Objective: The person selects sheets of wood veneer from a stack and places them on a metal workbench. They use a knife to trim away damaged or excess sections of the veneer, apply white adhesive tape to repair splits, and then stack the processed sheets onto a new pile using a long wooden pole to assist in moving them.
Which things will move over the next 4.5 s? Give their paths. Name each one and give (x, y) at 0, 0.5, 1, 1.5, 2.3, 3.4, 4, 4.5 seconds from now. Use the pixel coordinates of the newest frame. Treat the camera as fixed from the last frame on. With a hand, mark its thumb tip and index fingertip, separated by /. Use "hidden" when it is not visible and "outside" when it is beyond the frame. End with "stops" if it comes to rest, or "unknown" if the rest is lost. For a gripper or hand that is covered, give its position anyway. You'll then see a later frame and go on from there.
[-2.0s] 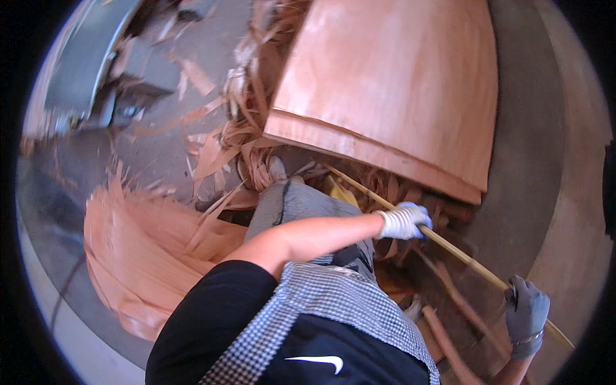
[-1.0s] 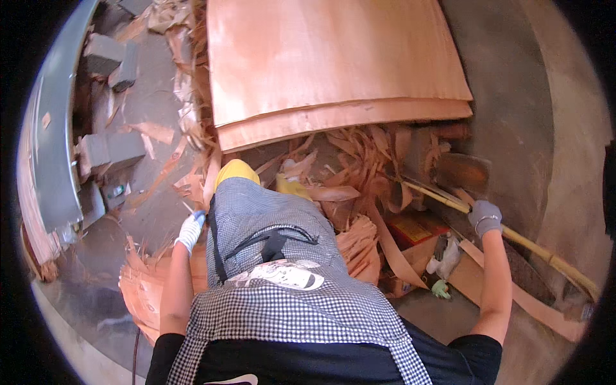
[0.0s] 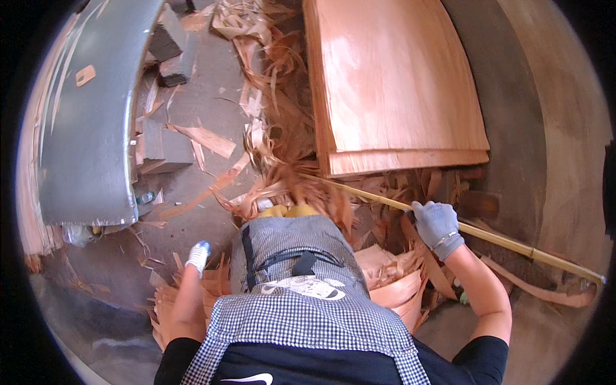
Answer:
long bamboo pole: (460, 226) (427, 202) (440, 172) (408, 139) (358, 116) (365, 43) (380, 77) (304, 11)
tangled bunch of veneer scraps: (284, 185) (242, 162) (239, 155) (239, 155) (239, 155) (244, 120) (213, 125) (192, 63)
small dark knife: hidden hidden (449, 170) (407, 145) (352, 124) (341, 57) (360, 81) (273, 17)
left hand: (207, 244)/(210, 244) (223, 261)/(224, 259) (242, 262)/(241, 258) (288, 294)/(288, 294) (312, 277)/(313, 274) (276, 283)/(276, 279) (129, 211)/(123, 202) (133, 195)/(121, 182)
right hand: (422, 212)/(422, 209) (413, 200)/(413, 191) (450, 171)/(451, 167) (409, 144)/(410, 138) (352, 125)/(356, 117) (341, 54)/(349, 50) (356, 80)/(372, 75) (269, 17)/(286, 15)

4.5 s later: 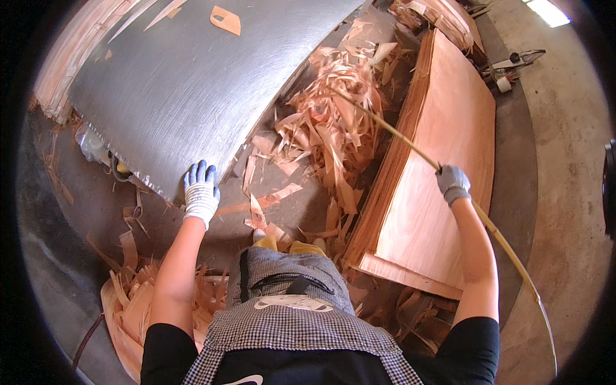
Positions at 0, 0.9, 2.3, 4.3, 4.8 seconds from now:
long bamboo pole: (457, 187) (441, 106) (369, 216) (78, 172) (37, 124)
tangled bunch of veneer scraps: (332, 116) (343, 96) (284, 156) hidden hidden
small dark knife: (439, 170) hidden (364, 208) hidden (40, 105)
left hand: (215, 189)/(211, 166) (230, 168)/(212, 152) (236, 150)/(226, 143) (62, 248)/(60, 249) (43, 225)/(45, 228)
right hand: (439, 171)/(444, 175) (428, 90)/(429, 95) (364, 214)/(360, 201) (162, 41)/(170, 28) unknown

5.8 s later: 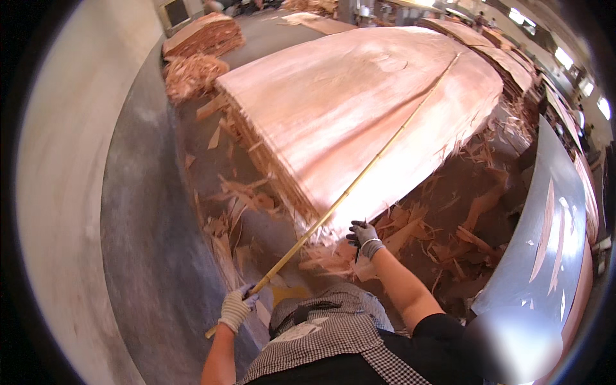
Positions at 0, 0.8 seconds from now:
long bamboo pole: (352, 186) (342, 114)
left hand: (257, 295)/(255, 287) (304, 138)/(307, 139)

